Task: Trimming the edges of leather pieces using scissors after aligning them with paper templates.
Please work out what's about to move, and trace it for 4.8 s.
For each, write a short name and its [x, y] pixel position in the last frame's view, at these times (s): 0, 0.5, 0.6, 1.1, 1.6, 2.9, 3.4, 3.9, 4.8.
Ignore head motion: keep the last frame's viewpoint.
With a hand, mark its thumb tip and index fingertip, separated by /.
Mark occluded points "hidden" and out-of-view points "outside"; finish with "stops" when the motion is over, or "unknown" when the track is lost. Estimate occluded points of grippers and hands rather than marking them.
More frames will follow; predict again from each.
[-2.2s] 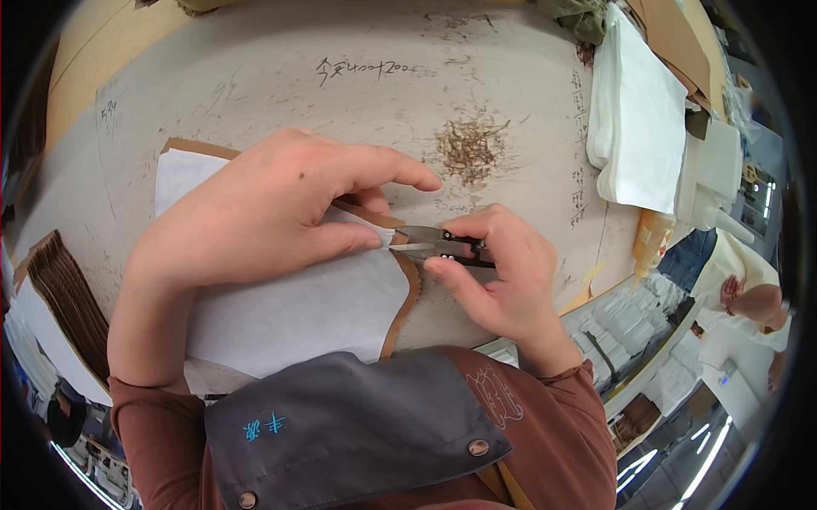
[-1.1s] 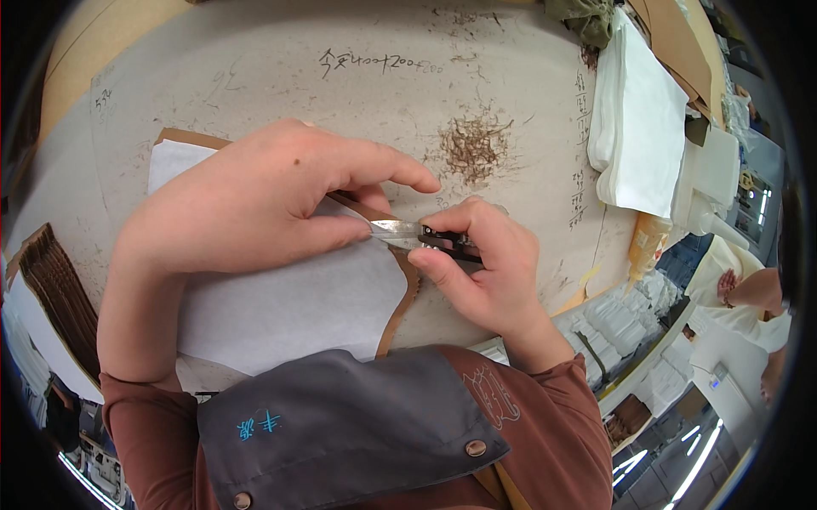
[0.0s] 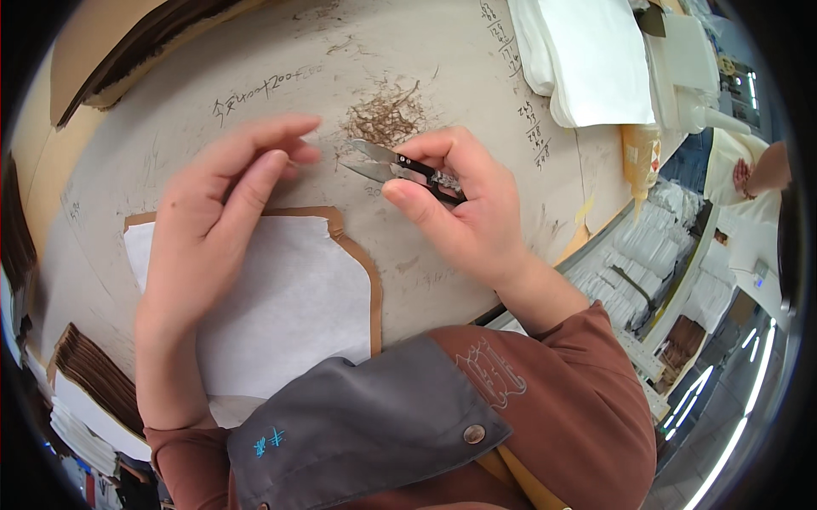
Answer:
black-handled thread snips: [403, 170] [416, 165] [416, 164] [412, 167] [411, 169] [476, 118] stops
brown leather piece with white backing: [268, 293] [254, 296] [255, 294] [255, 290] [255, 288] [253, 341] [241, 368] [268, 269] [122, 487]
left hand: [282, 177]/[307, 139] [302, 266]/[317, 232] [304, 264]/[318, 228] [298, 263]/[321, 220] [302, 264]/[318, 226] [174, 309]/[137, 288] [177, 374]/[151, 355] [62, 376]/[47, 357] [119, 462]/[88, 430]
right hand: [381, 193]/[403, 157] [390, 186]/[413, 150] [391, 185]/[414, 150] [385, 190]/[410, 153] [385, 192]/[410, 154] [376, 274]/[375, 236] [371, 262]/[373, 211] [341, 201]/[349, 162] unknown

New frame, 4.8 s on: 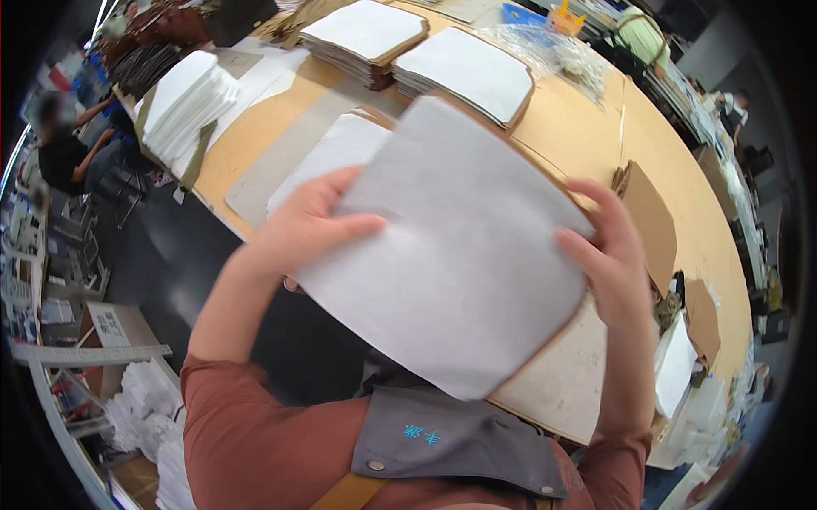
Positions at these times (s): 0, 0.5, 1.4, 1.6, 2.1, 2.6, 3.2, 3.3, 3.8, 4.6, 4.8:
brown leather piece with white backing: [447, 249] [368, 205] [403, 210] [418, 202] [389, 227] [388, 221] [386, 219] [386, 220] [392, 217] [386, 222] [385, 224]
left hand: [379, 230]/[386, 181] [287, 183]/[289, 143] [416, 183]/[408, 155] [397, 136]/[390, 147] [396, 167]/[416, 139] [383, 143]/[388, 140] [381, 142]/[396, 127] [381, 142]/[397, 126] [388, 146]/[412, 135] [387, 156]/[410, 140] [387, 156]/[409, 141]
right hand: [557, 234]/[564, 185] [455, 178]/[460, 157] [463, 201]/[461, 177] [463, 202]/[462, 179] [447, 193]/[448, 182] [448, 174]/[438, 176] [449, 176]/[437, 173] [450, 176]/[437, 173] [455, 179]/[450, 173] [454, 184]/[459, 172] [450, 187]/[458, 174]

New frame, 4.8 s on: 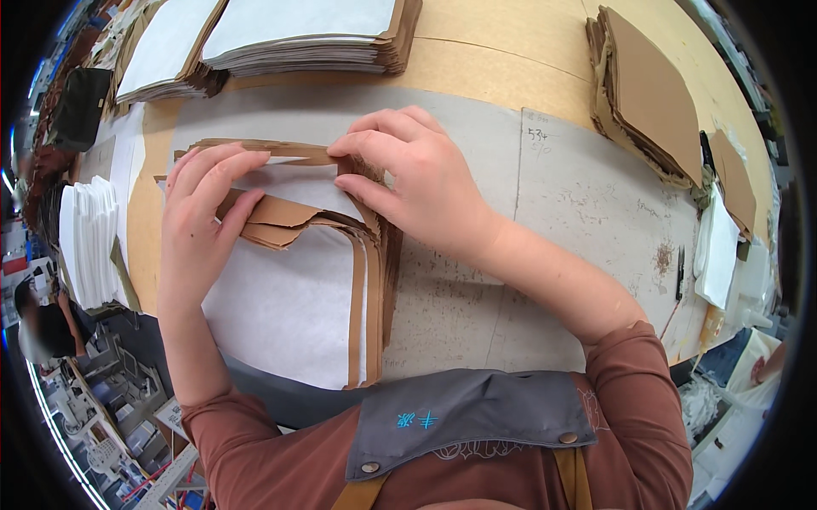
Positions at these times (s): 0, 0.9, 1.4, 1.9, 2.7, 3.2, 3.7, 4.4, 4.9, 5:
brown leather piece with white backing: [283, 306] [271, 303] [219, 375] [221, 203] [221, 203] [221, 203] hidden hidden hidden hidden
brown leather piece with white backing: hidden [263, 192] [277, 288] [573, 244] [501, 344] [408, 349] [234, 287] [285, 276] [305, 315] [301, 317]
left hand: [248, 193]/[257, 159] [215, 214]/[215, 189] [101, 322]/[97, 309] [336, 236]/[302, 83] [264, 297]/[282, 266] [249, 295]/[261, 283] [143, 209]/[148, 205] [259, 156]/[257, 162] [182, 263]/[218, 213] [177, 264]/[215, 213]
right hand: [347, 181]/[346, 159] [324, 216]/[325, 203] [365, 200]/[364, 179] [689, 252]/[691, 229] [598, 269]/[576, 254] [517, 270]/[501, 265] [311, 212]/[321, 209] [411, 170]/[406, 165] [406, 180]/[400, 172] [395, 176]/[390, 165]

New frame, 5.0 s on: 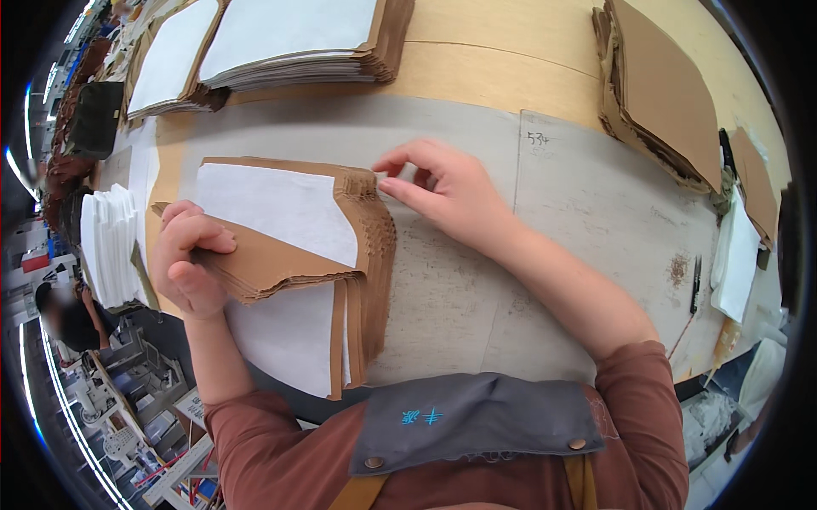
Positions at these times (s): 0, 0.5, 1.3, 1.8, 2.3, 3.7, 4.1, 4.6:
brown leather piece with white backing: [281, 329] [278, 321] [279, 340] [287, 326] [288, 314] [226, 264] stops
brown leather piece with white backing: hidden hidden hidden hidden [281, 172] [516, 316] [459, 326] [429, 316]
left hand: [175, 280]/[214, 228] [254, 203]/[258, 151] [223, 264]/[229, 243] [236, 238]/[235, 204] [244, 236]/[238, 206] [272, 283]/[299, 233] [247, 289]/[276, 257] [237, 292]/[268, 264]
right hand: [388, 186]/[385, 175] [328, 187]/[336, 175] [357, 209]/[362, 191] [340, 239]/[338, 214] [356, 213]/[372, 200] [717, 201]/[676, 159] [651, 211]/[601, 193] [624, 195]/[578, 183]

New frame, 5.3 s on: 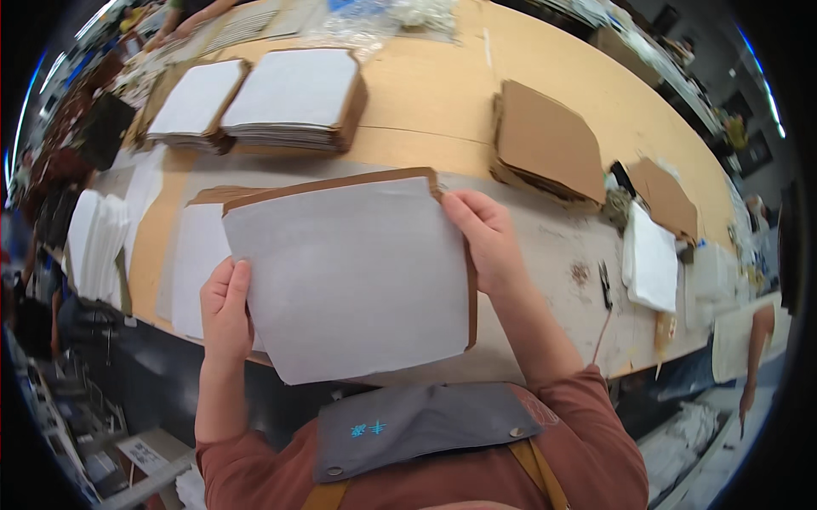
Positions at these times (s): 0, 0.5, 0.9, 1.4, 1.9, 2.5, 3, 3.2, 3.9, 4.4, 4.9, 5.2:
brown leather piece with white backing: [355, 278] [384, 273] [384, 280] [383, 288] [379, 287] [393, 307] [369, 289] [380, 294] [377, 295] [434, 296] [505, 296] [504, 298]
brown leather piece with white backing: hidden hidden hidden hidden hidden [386, 247] hidden hidden hidden hidden [380, 287] [385, 279]
left hand: [249, 259]/[268, 257] [293, 272]/[297, 280] [302, 288]/[296, 290] [306, 292]/[299, 296] [305, 292]/[295, 295] [310, 299]/[288, 249] [285, 293]/[290, 281] [273, 282]/[288, 274] [258, 279]/[279, 268] [351, 256]/[360, 256] [358, 230]/[345, 208] [359, 228]/[352, 221]
right hand: [451, 198]/[436, 203] [452, 214]/[449, 192] [424, 208]/[418, 192] [413, 213]/[412, 208] [414, 219]/[416, 219] [466, 252]/[468, 253] [449, 266]/[441, 243] [456, 256]/[442, 250] [460, 257]/[443, 259] [523, 271]/[512, 265] [569, 275]/[561, 270] [566, 276]/[560, 270]

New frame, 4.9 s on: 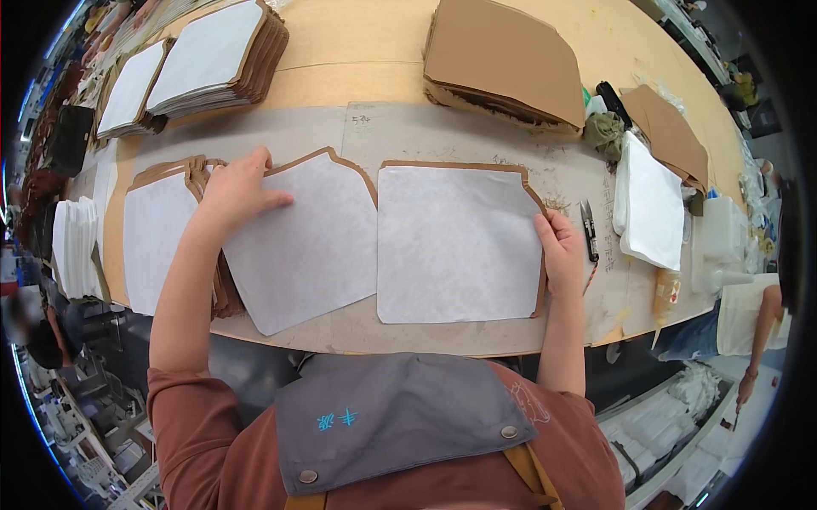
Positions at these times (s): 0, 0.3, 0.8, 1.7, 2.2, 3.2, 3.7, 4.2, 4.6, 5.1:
brown leather piece with white backing: [460, 242] [457, 246] [442, 247] [442, 247] [442, 247] [451, 249] [404, 260] stops
brown leather piece with white backing: [304, 242] [297, 235] [295, 240] [158, 234] [164, 241] stops
left hand: [276, 184]/[262, 163] [263, 184]/[259, 177] [250, 199]/[249, 194] [114, 256]/[111, 235] [132, 226]/[117, 201] [378, 196]/[374, 205] [332, 203]/[332, 199] [453, 204]/[459, 195] [454, 210]/[464, 202] [452, 218]/[466, 206]
right hand: [539, 217]/[532, 211] [536, 219]/[529, 212] [420, 201]/[433, 141] [215, 194]/[214, 178] outside [525, 222]/[529, 211] [474, 195]/[471, 198] [480, 195]/[475, 205] [477, 198]/[473, 209] [471, 207]/[469, 215]

